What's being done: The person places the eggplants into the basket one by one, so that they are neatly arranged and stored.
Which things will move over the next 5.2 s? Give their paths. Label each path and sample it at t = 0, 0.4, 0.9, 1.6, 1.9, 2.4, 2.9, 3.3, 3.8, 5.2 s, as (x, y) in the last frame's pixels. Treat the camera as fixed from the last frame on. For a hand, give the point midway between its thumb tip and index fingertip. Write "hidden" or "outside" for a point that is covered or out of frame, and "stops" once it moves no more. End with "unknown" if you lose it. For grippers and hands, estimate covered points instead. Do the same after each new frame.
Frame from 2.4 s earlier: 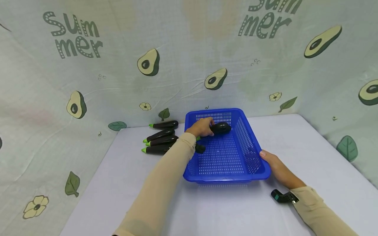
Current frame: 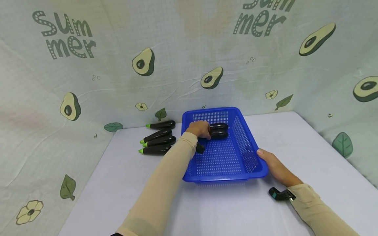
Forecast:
dark purple eggplant: (156, 150) (156, 150) (156, 150) (156, 150) (156, 150) (156, 150) (156, 150) (156, 150) (147, 154) (149, 154)
left hand: (211, 136) (212, 136) (213, 130) (205, 129) (200, 130) (185, 132) (167, 139) (156, 143) (152, 147) (154, 153)

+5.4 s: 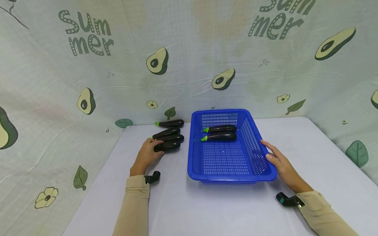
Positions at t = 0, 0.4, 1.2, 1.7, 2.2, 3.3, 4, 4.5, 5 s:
dark purple eggplant: (165, 146) (166, 142) (171, 138) (174, 134) (177, 132) (182, 127) (195, 119) (209, 119) (213, 119)
left hand: (163, 149) (165, 145) (172, 140) (172, 137) (174, 135) (183, 129) (196, 121) (207, 120) (211, 120)

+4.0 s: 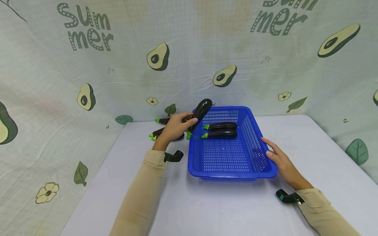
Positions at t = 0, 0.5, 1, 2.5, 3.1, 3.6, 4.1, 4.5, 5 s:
dark purple eggplant: (198, 116) (208, 117) (213, 116) (221, 126) (222, 131) (222, 136) (222, 136) (222, 139) (222, 141)
left hand: (197, 118) (208, 118) (212, 117) (220, 129) (220, 133) (221, 138) stops

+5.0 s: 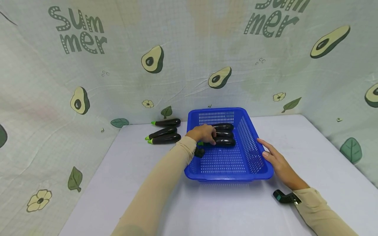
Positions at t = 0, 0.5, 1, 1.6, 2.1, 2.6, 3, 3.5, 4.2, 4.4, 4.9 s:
left hand: (217, 142) (216, 140) (213, 124) (177, 124) (165, 136) (165, 139) (166, 140) (166, 141) (168, 140) (168, 139) (169, 137)

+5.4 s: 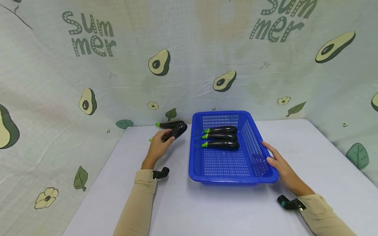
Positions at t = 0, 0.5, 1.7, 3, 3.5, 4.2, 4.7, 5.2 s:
dark purple eggplant: (172, 134) (173, 133) (180, 131) (196, 125) (204, 123) (213, 126) (216, 128) (221, 134)
left hand: (173, 135) (174, 133) (181, 132) (193, 126) (203, 125) (211, 128) (215, 131) (220, 137)

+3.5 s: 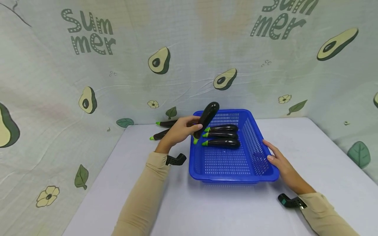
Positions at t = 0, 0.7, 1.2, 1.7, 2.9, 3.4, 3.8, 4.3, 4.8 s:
dark purple eggplant: (204, 121) (213, 124) (216, 127) (221, 133) (224, 148) (225, 151) stops
left hand: (204, 123) (211, 126) (216, 130) (220, 136) (222, 148) (224, 149) (222, 151) (221, 151) (220, 141)

